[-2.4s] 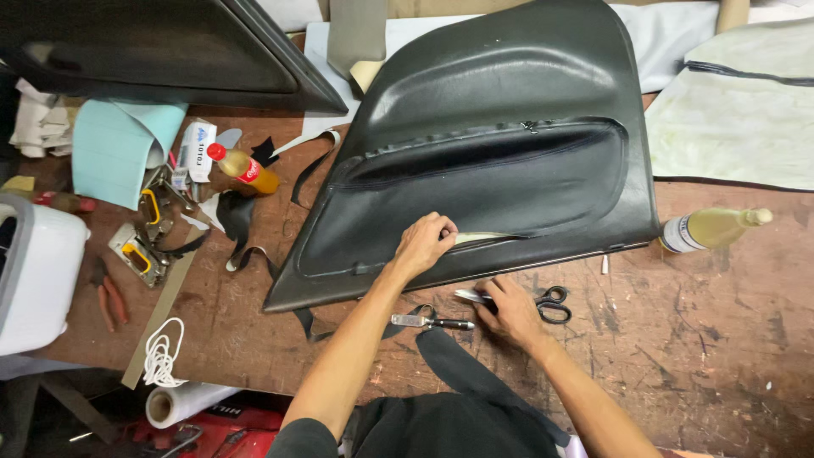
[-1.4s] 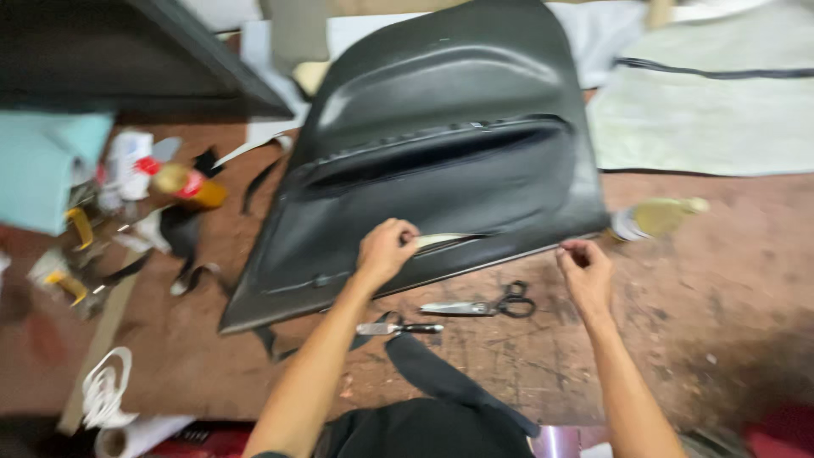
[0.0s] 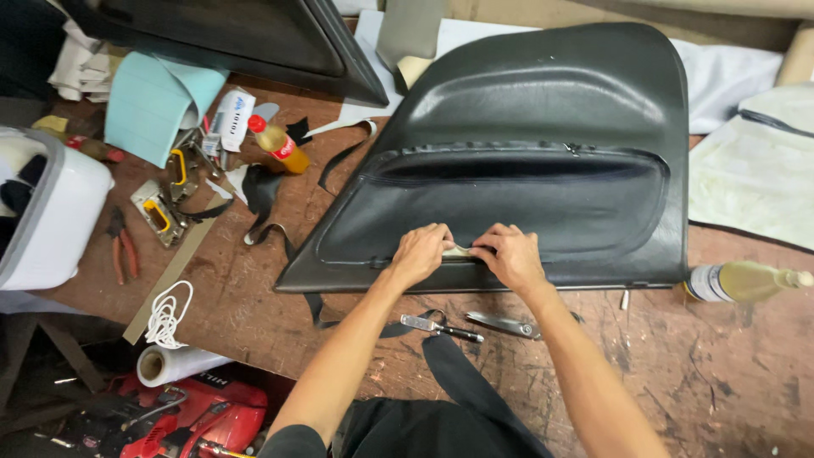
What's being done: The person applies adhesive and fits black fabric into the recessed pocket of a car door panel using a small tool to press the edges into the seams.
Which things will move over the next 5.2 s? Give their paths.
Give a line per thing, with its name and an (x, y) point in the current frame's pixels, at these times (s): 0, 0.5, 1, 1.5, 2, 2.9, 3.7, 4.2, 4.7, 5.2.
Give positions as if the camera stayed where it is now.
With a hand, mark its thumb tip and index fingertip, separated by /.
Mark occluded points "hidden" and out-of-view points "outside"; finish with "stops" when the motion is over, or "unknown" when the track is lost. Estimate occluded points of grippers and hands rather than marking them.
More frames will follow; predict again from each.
red-capped bottle of yellow glue: (279, 145) (279, 145) (279, 145) (279, 145) (279, 145) (279, 145) (279, 145) (279, 145) (279, 145) (298, 170)
black fabric insert: (493, 206) (499, 206) (511, 216) (524, 221) (520, 232) (481, 219) (453, 222) (437, 223) (440, 222) (413, 213)
left hand: (451, 241)/(446, 242) (412, 254)/(414, 253) (414, 271)/(410, 255) (382, 256)/(384, 252) (371, 290)/(371, 269) (359, 260)/(362, 256) (325, 268)/(329, 267) (324, 265)/(336, 264) (337, 271)/(341, 267) (327, 261)/(334, 240)
right hand: (472, 254)/(476, 245) (473, 247)/(480, 244) (438, 258)/(441, 249) (434, 261)/(438, 254) (437, 266)/(443, 258) (372, 263)/(377, 256) (374, 271)/(379, 263) (338, 278)/(344, 271) (338, 270)/(338, 257) (318, 160)/(307, 174)

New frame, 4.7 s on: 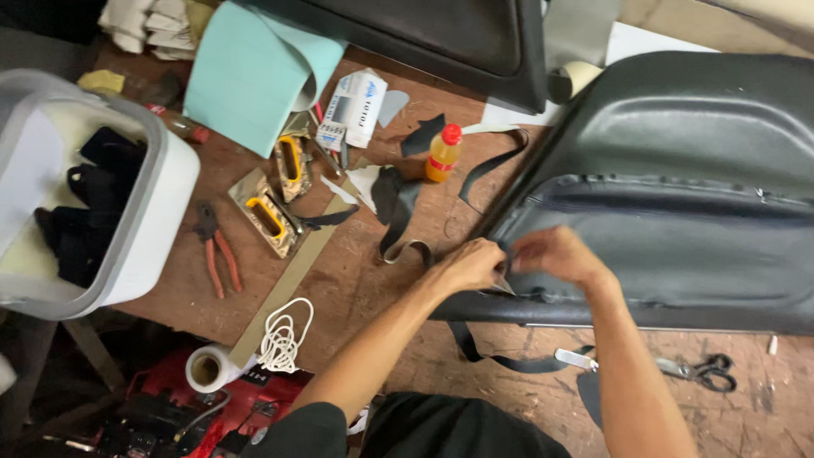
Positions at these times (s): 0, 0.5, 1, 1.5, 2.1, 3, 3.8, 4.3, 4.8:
red-capped bottle of yellow glue: (444, 154) (445, 149) (691, 247) (812, 416) (784, 370) (678, 331) (679, 344) (659, 342) (638, 344)
black fabric insert: (668, 244) (654, 234) (668, 241) (662, 248) (688, 242) (665, 239) (666, 239) (671, 241) (676, 243)
left hand: (497, 275)/(499, 270) (505, 267)/(510, 242) (534, 313)/(545, 295) (614, 315)/(614, 297) (615, 275)/(610, 270) (614, 278)/(614, 273) stops
right hand: (515, 277)/(506, 260) (462, 139)/(436, 151) (729, 250)/(704, 216) outside (750, 372)/(765, 346) (639, 338)/(672, 308) (651, 344)/(673, 324) (625, 347)/(649, 329) (617, 345)/(641, 325)

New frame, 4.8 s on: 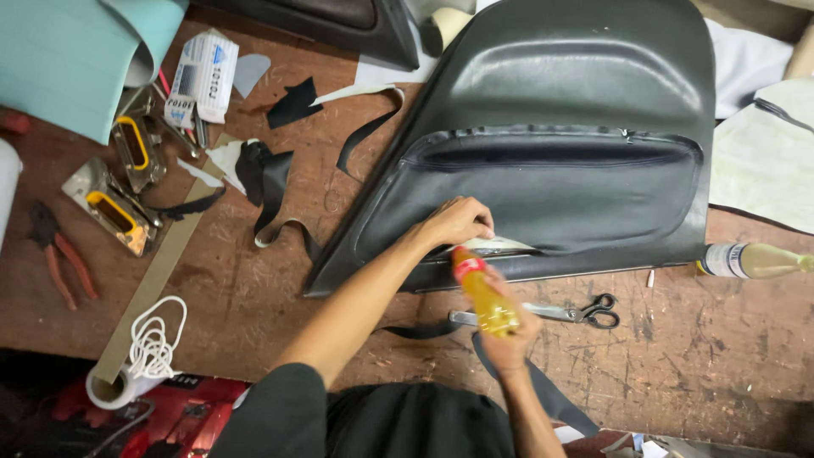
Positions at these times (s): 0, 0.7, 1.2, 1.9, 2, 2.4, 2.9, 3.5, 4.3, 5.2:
red-capped bottle of yellow glue: (485, 293) (473, 296) (444, 296) (428, 289) (420, 288) (418, 292) (417, 299) (424, 304) (366, 299) (379, 288)
black fabric insert: (534, 193) (546, 193) (544, 188) (541, 195) (541, 191) (527, 190) (522, 195) (525, 191) (516, 192) (509, 192)
left hand: (489, 236)/(488, 231) (428, 239)/(430, 232) (420, 244)/(423, 237) (374, 245)/(376, 242) (376, 239)/(379, 237) (374, 242)/(380, 240) (374, 238)/(382, 238) (376, 235)/(381, 235) (378, 243)/(384, 240) (380, 242)/(386, 237)
right hand: (475, 296)/(491, 275) (462, 301)/(473, 279) (439, 311)/(440, 282) (431, 305)/(418, 276) (430, 305)/(414, 276) (418, 314)/(405, 283) (419, 315)/(409, 289) (430, 324)/(410, 299) (381, 323)/(357, 289) (381, 305)/(374, 269)

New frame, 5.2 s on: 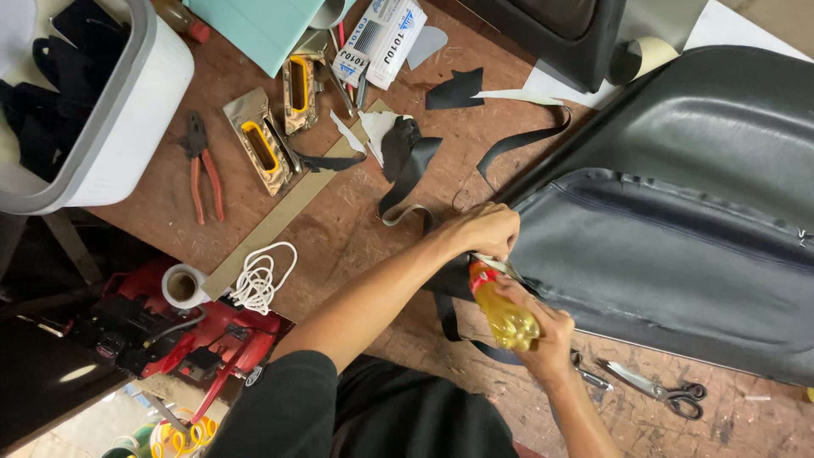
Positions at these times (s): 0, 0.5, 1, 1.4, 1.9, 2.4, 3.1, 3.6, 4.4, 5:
red-capped bottle of yellow glue: (502, 307) (538, 313) (584, 329) (556, 314) (526, 331) (534, 341) (518, 342) (614, 357) (470, 237) (487, 215)
black fabric insert: (668, 257) (667, 253) (680, 262) (682, 262) (677, 260) (689, 261) (690, 259) (694, 259) (648, 254) (640, 262)
left hand: (498, 254)/(505, 251) (497, 255)/(503, 251) (504, 260)/(508, 254) (501, 257)/(506, 255) (500, 260)/(504, 254) (496, 266)/(498, 263) (510, 252)/(510, 253) (504, 250)/(513, 254) (494, 276)/(511, 267) (488, 272)/(484, 263)
right hand: (496, 323)/(505, 287) (514, 328)/(534, 301) (618, 348)/(595, 321) (549, 321)/(581, 305) (516, 346)/(525, 315) (522, 352)/(535, 328) (510, 360)/(515, 331) (646, 387)/(630, 349) (451, 259)/(468, 226) (468, 231)/(479, 217)

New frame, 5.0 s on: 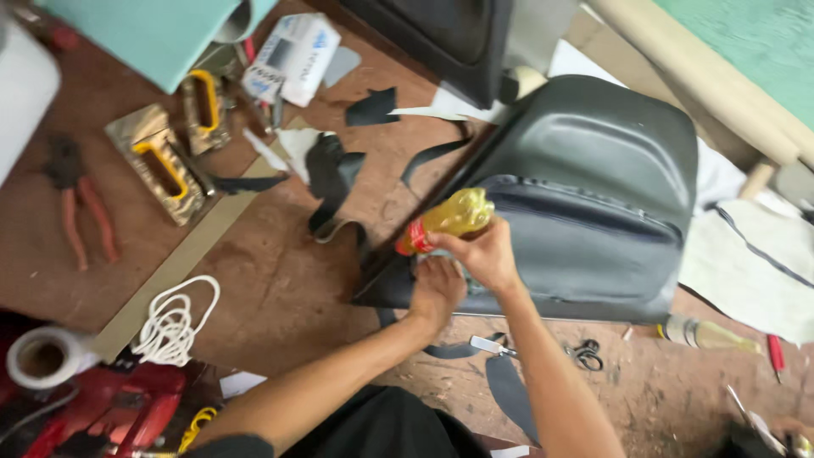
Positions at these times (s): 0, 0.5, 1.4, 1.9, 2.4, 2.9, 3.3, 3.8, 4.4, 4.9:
red-capped bottle of yellow glue: (448, 220) (532, 228) (525, 241) (436, 259) (432, 259) (461, 207) (483, 191) (489, 197) (461, 233) (454, 234)
black fabric insert: (566, 248) (586, 235) (598, 244) (575, 245) (568, 246) (575, 244) (586, 247) (587, 246) (583, 240) (576, 242)
left hand: (443, 277)/(438, 269) (432, 242)/(428, 235) (447, 282)/(444, 266) (451, 294)/(436, 273) (462, 296)/(449, 281) (451, 274)/(443, 266) (434, 255)/(426, 243) (445, 269)/(441, 250) stops
right hand: (433, 237)/(440, 223) (561, 232)/(535, 220) (550, 245)/(530, 231) (426, 277)/(429, 245) (423, 272)/(414, 258) (446, 221)/(450, 207) (495, 185)/(487, 176) (510, 193)/(490, 187) (450, 250)/(451, 231) (438, 247)/(441, 229)

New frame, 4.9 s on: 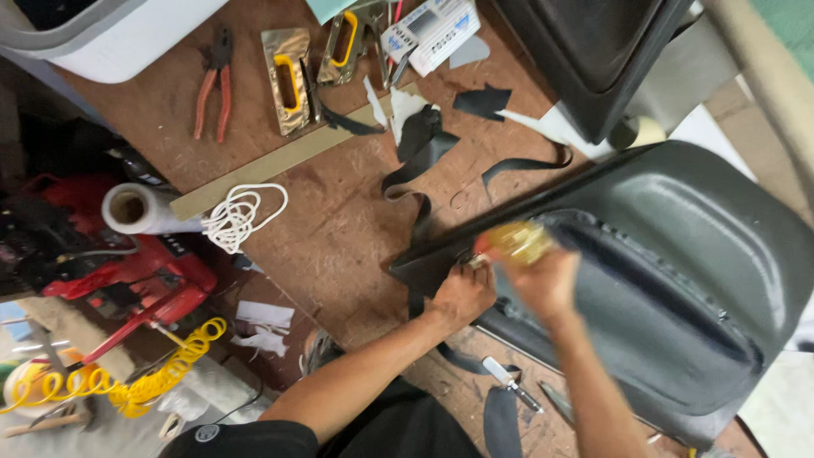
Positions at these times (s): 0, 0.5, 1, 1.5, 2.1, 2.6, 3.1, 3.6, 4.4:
red-capped bottle of yellow glue: (513, 244) (552, 220) (560, 223) (542, 233) (599, 208) (596, 216) (647, 217) (613, 239) (621, 248)
black fabric insert: (623, 309) (625, 316) (636, 311) (636, 305) (643, 311) (641, 321) (654, 321) (642, 321) (648, 330)
left hand: (481, 280)/(482, 262) (480, 282)/(480, 269) (499, 269)/(500, 263) (503, 278)/(499, 275) (514, 258)/(522, 239) (515, 292)/(518, 283) (528, 263)/(535, 251) (538, 231)/(539, 229) (529, 266)/(535, 242)
right hand: (491, 250)/(501, 235) (533, 226)/(547, 216) (537, 230)/(550, 218) (522, 239)/(538, 217) (598, 206)/(605, 200) (631, 218)/(597, 206) (693, 234)/(640, 209) (652, 248)/(621, 225) (644, 255)/(631, 245)

